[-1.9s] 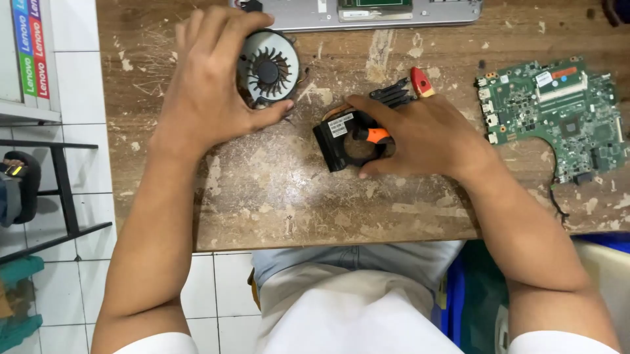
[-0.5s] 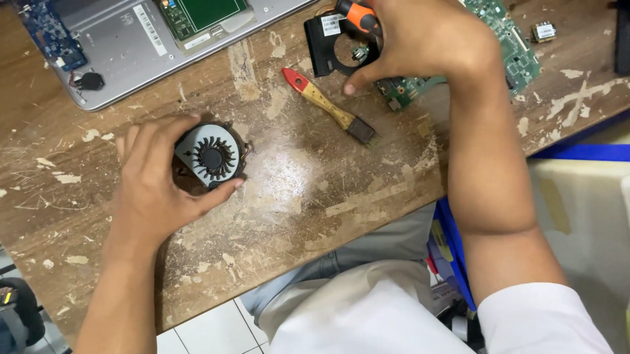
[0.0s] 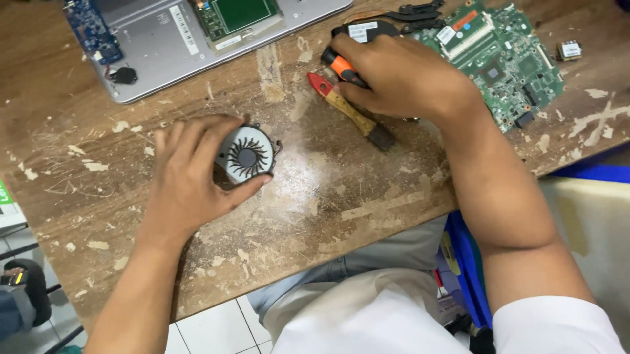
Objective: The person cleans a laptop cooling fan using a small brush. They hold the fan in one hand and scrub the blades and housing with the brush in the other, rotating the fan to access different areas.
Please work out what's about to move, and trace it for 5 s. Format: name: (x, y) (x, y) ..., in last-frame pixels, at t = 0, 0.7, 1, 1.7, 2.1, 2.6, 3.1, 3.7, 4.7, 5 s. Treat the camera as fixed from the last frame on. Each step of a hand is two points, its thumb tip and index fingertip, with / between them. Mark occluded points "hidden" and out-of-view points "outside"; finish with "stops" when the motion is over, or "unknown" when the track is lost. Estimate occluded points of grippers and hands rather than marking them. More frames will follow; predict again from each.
silver and black laptop cooling fan: (246, 155) (250, 174) (261, 167) (257, 178) (249, 173) (256, 178) (252, 175) (263, 173) (276, 166) (277, 165)
small wooden brush with red tip: (350, 111) (350, 111) (342, 139) (269, 141) (267, 161) (243, 155) (248, 159) (253, 155) (288, 139) (296, 134)
black fan shroud with heatsink: (372, 32) (385, 34) stops
orange and black screwdriver: (345, 69) (318, 88) (302, 92) stops
left hand: (271, 187)/(239, 121) (252, 199)/(254, 147) (280, 189)/(255, 129) (258, 222)/(242, 114) (266, 213)/(257, 110) (270, 213)/(248, 104) (271, 213)/(246, 102) (285, 209)/(258, 111) (295, 204)/(285, 151) (294, 204)/(286, 151)
right hand: (343, 89)/(345, 61) (350, 136)/(378, 127) (353, 164)/(376, 151) (264, 170)/(252, 153) (269, 188)/(255, 182) (237, 179)/(232, 164) (238, 162)/(242, 155) (255, 152)/(263, 146) (273, 141)/(291, 162) (279, 137)/(301, 159)

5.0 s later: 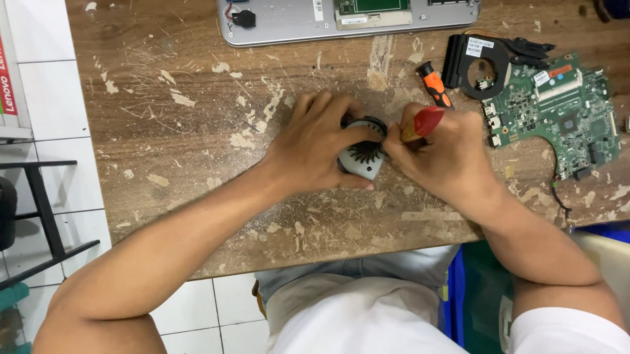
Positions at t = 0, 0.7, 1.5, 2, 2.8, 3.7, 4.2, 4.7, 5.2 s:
silver and black laptop cooling fan: (362, 150) (347, 135) (349, 127) stops
small wooden brush with red tip: (420, 126) (444, 98) (443, 94) (433, 99) (409, 90) (434, 84) (427, 92) (431, 95) (450, 90)
left hand: (369, 192)/(375, 139) (361, 176)/(346, 100) (371, 164)/(354, 116) (369, 162)/(350, 121) (368, 164)/(346, 93) (363, 164)/(345, 93) (365, 163)/(346, 93) (363, 165)/(347, 92) (363, 170)/(347, 92)
right hand: (392, 124)/(410, 150) (399, 106)/(410, 114) (403, 94)/(413, 106) (389, 100)/(397, 104) (378, 95)/(390, 116) (390, 88)/(402, 99) (383, 96)/(397, 100) (389, 97)/(399, 106) (405, 90)/(420, 107)

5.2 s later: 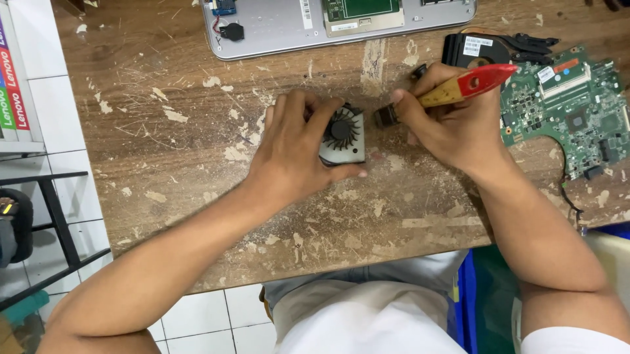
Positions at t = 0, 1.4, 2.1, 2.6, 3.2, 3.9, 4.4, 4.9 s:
small wooden brush with red tip: (443, 94) (372, 127) (358, 119) (356, 116) (368, 102) (431, 70) (430, 103) (408, 129)
right hand: (397, 96)/(413, 113) (336, 153)/(336, 149) (326, 145)/(330, 123) (323, 119)/(340, 112) (345, 107)/(369, 116) (386, 89)/(401, 100) (381, 115)/(405, 110) (374, 161)/(373, 140)

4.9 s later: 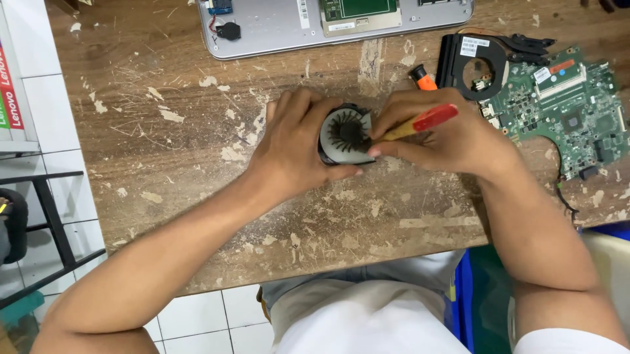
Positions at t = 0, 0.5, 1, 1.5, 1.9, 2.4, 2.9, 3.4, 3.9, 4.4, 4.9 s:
silver and black laptop cooling fan: (346, 135) (333, 134) (345, 135) (347, 134) (347, 134) (345, 135) (346, 134) (342, 134) (340, 137) (345, 139) (346, 134)
small wooden brush with red tip: (407, 129) (353, 134) (388, 89) (417, 98) (437, 101) (399, 106) (394, 97) (381, 129) (350, 125) (361, 105) (391, 92)
right hand: (373, 161)/(372, 140) (321, 144)/(331, 139) (346, 109)/(362, 110) (377, 120)/(402, 125) (378, 118)/(401, 105) (357, 118)/(371, 107) (356, 119)/(376, 125) (346, 153)/(358, 147) (320, 142)/(324, 133) (328, 118)/(337, 110) (357, 115)/(377, 115)

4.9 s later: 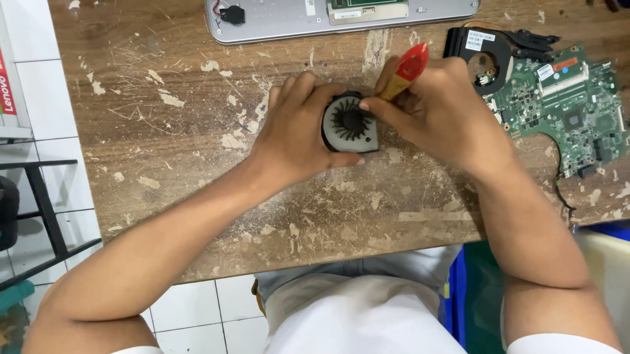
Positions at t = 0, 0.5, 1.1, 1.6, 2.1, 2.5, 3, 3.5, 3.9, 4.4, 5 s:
small wooden brush with red tip: (399, 81) (455, 65) (377, 118) (425, 79) (416, 97) (380, 91) (387, 75) (452, 54) (420, 73) (424, 79) (426, 69)
right hand: (363, 103)/(383, 104) (395, 86)/(415, 92) (349, 108)/(364, 110) (385, 89)/(395, 101) (365, 103)/(382, 97) (341, 106)/(355, 97) (363, 95)/(381, 105) (400, 72)/(412, 90) (375, 85)/(387, 94) (377, 86)/(388, 100) (385, 75)/(397, 98)

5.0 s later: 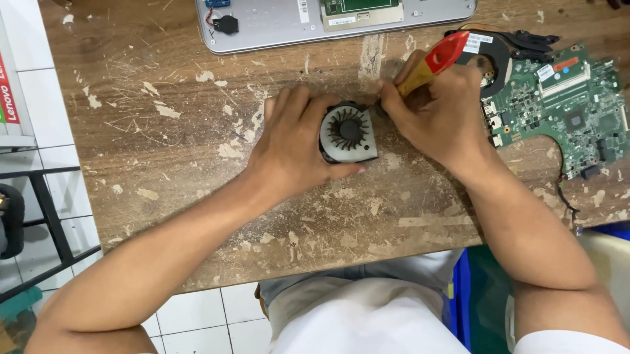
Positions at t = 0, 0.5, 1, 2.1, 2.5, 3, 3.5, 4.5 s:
small wooden brush with red tip: (421, 75) (450, 78) (449, 83) (393, 102) (387, 87) (387, 87) (398, 82) (400, 84)
left hand: (356, 173)/(333, 99) (356, 180)/(342, 100) (360, 179)/(355, 119) (350, 177)/(341, 99) (361, 177)/(336, 84) (356, 171)/(346, 97) (362, 183)/(344, 102) (359, 177)/(355, 103)
right hand: (380, 82)/(392, 104) (397, 77)/(411, 94) (392, 80)/(408, 94) (389, 134)/(387, 79) (377, 170)/(353, 98) (386, 157)/(406, 140) (411, 109)/(403, 96) (386, 164)/(372, 112)

